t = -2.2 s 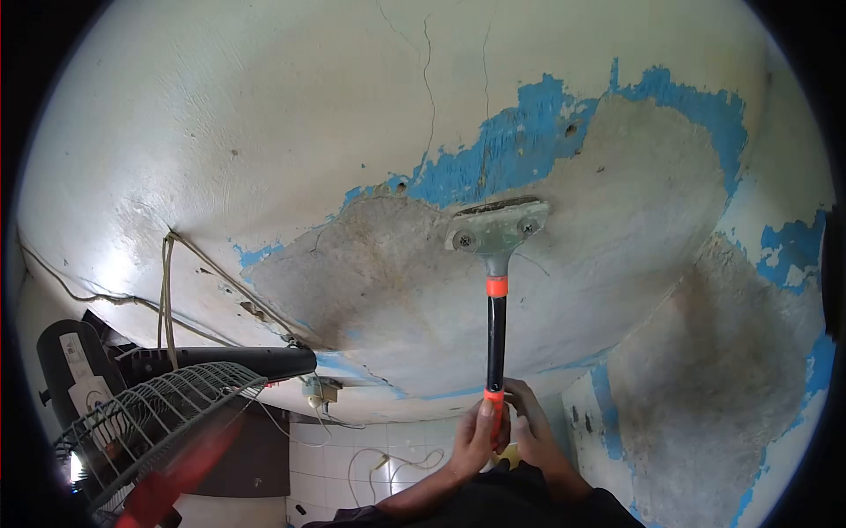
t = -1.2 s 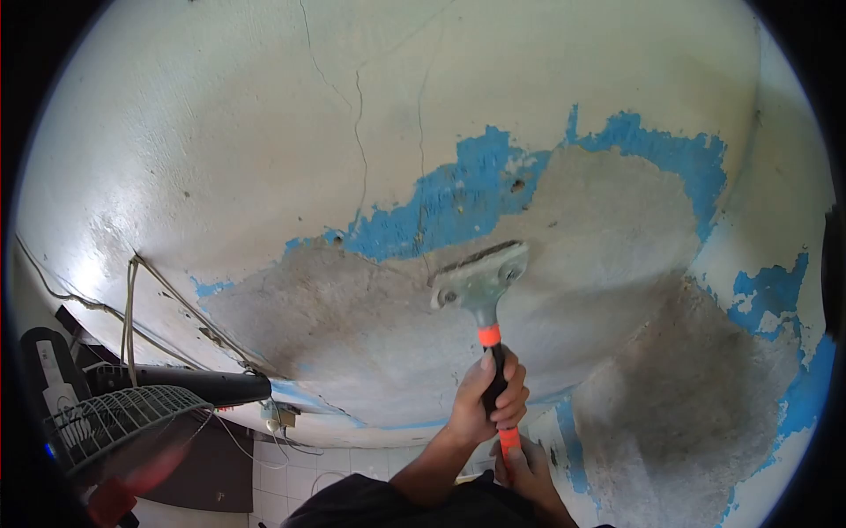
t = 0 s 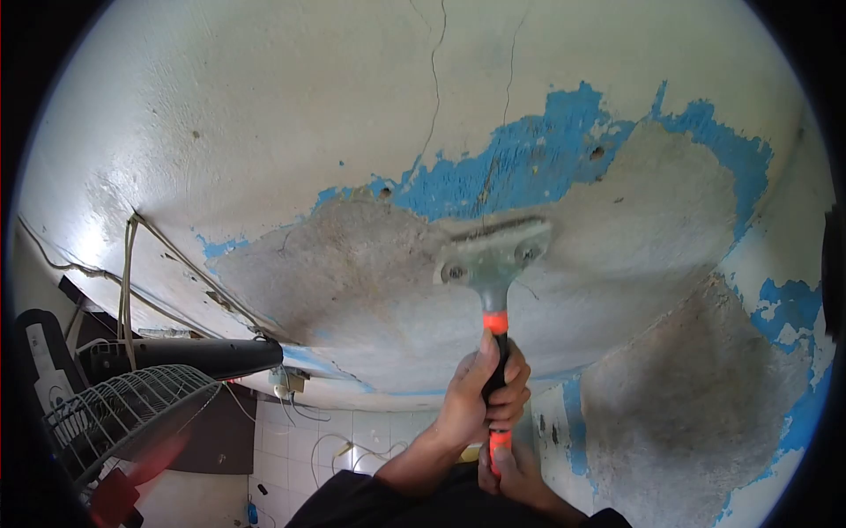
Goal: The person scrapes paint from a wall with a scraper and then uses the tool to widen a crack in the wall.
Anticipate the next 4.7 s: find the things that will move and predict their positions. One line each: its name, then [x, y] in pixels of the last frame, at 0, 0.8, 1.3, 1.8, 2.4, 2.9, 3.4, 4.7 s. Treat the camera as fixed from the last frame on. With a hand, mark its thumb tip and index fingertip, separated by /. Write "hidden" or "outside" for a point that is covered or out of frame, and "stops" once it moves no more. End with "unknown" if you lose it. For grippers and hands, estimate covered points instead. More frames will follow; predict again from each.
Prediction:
paint scraper with orange and black handle: [496, 325] [486, 314] [475, 318] [463, 325] [449, 325] [444, 319] [442, 313] [409, 322]
left hand: [480, 337]/[507, 377] [465, 323]/[491, 372] [455, 325]/[477, 376] [443, 333]/[466, 383] [425, 333]/[453, 383] [419, 329]/[445, 379] [423, 328]/[441, 376] [392, 332]/[415, 378]
right hand: [492, 445]/[488, 468] [467, 442]/[462, 468] [456, 446]/[448, 464] [446, 456]/[441, 476] [437, 457]/[436, 479] [428, 451]/[426, 472] [420, 448]/[410, 462] [414, 456]/[399, 485]

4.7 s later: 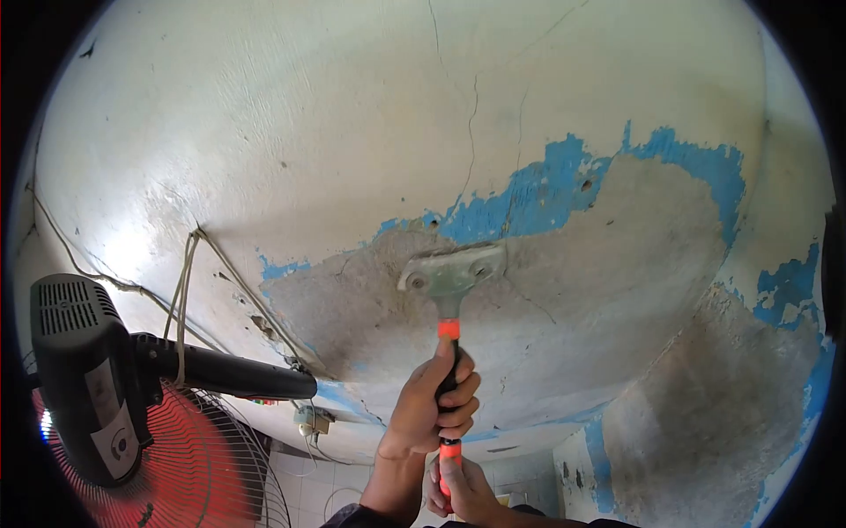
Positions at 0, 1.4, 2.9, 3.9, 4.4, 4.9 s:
paint scraper with orange and black handle: [449, 331] [463, 343] [464, 347] [461, 345] [464, 326] [459, 338]
left hand: [437, 338]/[456, 378] [452, 346]/[477, 382] [451, 349]/[482, 382] unknown
right hand: [453, 456]/[437, 490] [486, 461]/[469, 492] [507, 441]/[499, 473] [497, 445]/[491, 479] [504, 438]/[495, 473] [501, 447]/[492, 481]

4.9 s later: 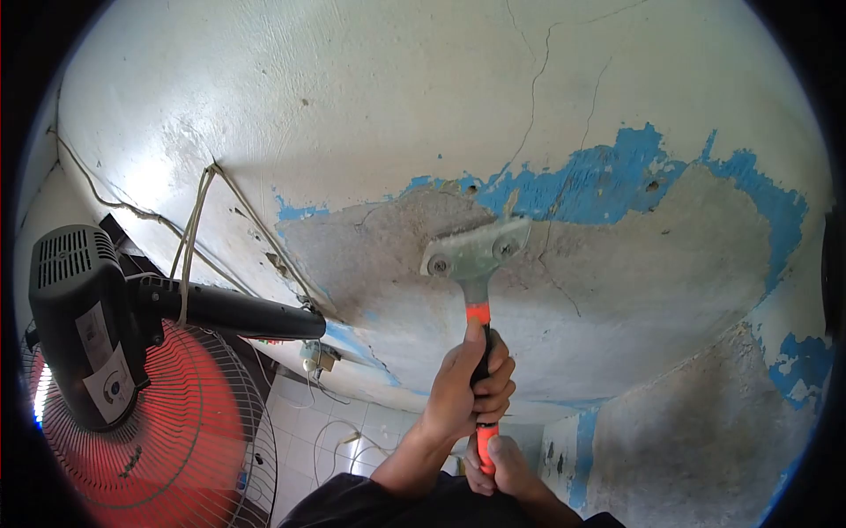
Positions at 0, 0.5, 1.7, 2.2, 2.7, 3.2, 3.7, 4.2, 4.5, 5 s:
paint scraper with orange and black handle: [477, 315] [477, 307] [478, 310] [476, 302] [465, 306] [466, 308] [472, 301] [474, 295] [470, 303] [465, 308]
left hand: [466, 315]/[493, 363] [460, 311]/[487, 360] [462, 309]/[489, 359] [463, 308]/[488, 356] [451, 312]/[476, 361] [454, 309]/[479, 359] [460, 309]/[483, 357] [458, 300]/[485, 352] [455, 308]/[480, 358] [451, 313]/[474, 364]
right hand: [492, 436]/[475, 466] [485, 431]/[469, 459] [487, 432]/[467, 461] [485, 428]/[472, 459] [473, 431]/[463, 460] [474, 433]/[462, 463] [480, 430]/[460, 461] [478, 428]/[461, 456] [476, 434]/[458, 463] [470, 439]/[453, 467]

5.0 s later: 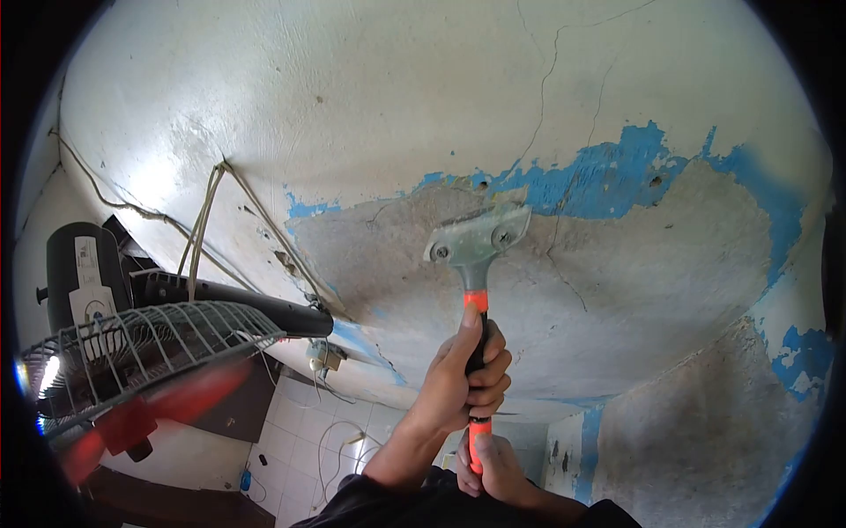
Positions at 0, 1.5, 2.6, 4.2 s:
right hand: [482, 433]/[464, 462] [477, 429]/[463, 459] [487, 432]/[475, 462] [485, 428]/[483, 460]

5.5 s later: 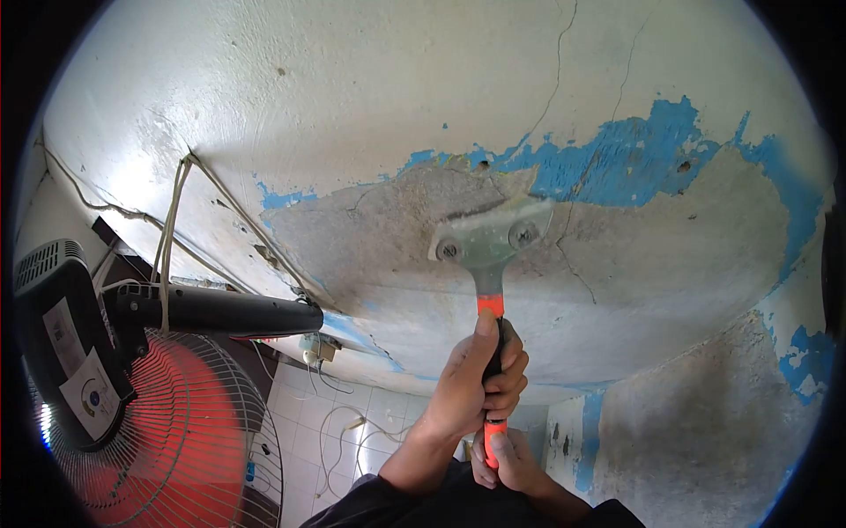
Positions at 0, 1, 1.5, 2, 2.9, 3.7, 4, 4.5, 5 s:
paint scraper with orange and black handle: [490, 308] [478, 298] [481, 294] [482, 298] [447, 293] [448, 272] [450, 296] [485, 293] [487, 295]
left hand: [473, 309]/[505, 362] [462, 301]/[492, 358] [463, 298]/[494, 359] [468, 300]/[499, 359] [436, 298]/[456, 356] [435, 279]/[447, 341] [444, 293]/[461, 349] [469, 300]/[509, 354] [471, 307]/[518, 355]
right hand: [492, 433]/[485, 462] [486, 431]/[478, 461] [485, 437]/[473, 467] [489, 437]/[470, 465] [443, 427]/[419, 456] [430, 404]/[403, 436] [445, 414]/[424, 446] [512, 425]/[501, 466] [527, 427]/[517, 464]

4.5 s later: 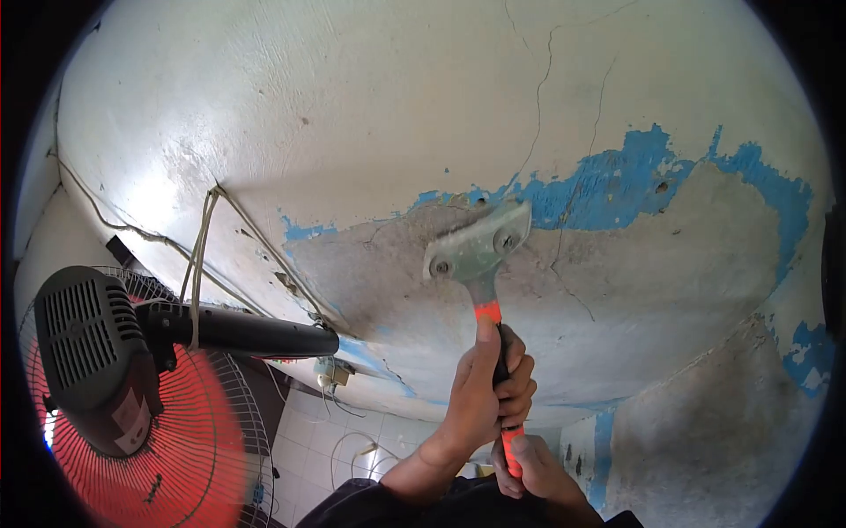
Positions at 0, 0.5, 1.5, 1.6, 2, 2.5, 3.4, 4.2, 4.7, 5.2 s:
paint scraper with orange and black handle: [488, 314] [489, 315] [471, 323] [465, 320] [457, 310] [440, 308] [441, 308] [452, 302] stops
left hand: [472, 319]/[510, 366] [474, 325]/[517, 367] [457, 329]/[499, 371] [450, 330]/[492, 371] [437, 319]/[478, 364] [421, 317]/[460, 363] [424, 315]/[463, 361] unknown
right hand: [516, 434]/[507, 475] [530, 436]/[522, 472] [516, 441]/[511, 475] [510, 441]/[505, 475] [490, 432]/[484, 467] [475, 431]/[477, 466] [477, 430]/[476, 465] [472, 429]/[467, 465] [474, 428]/[467, 464] [476, 426]/[474, 461]

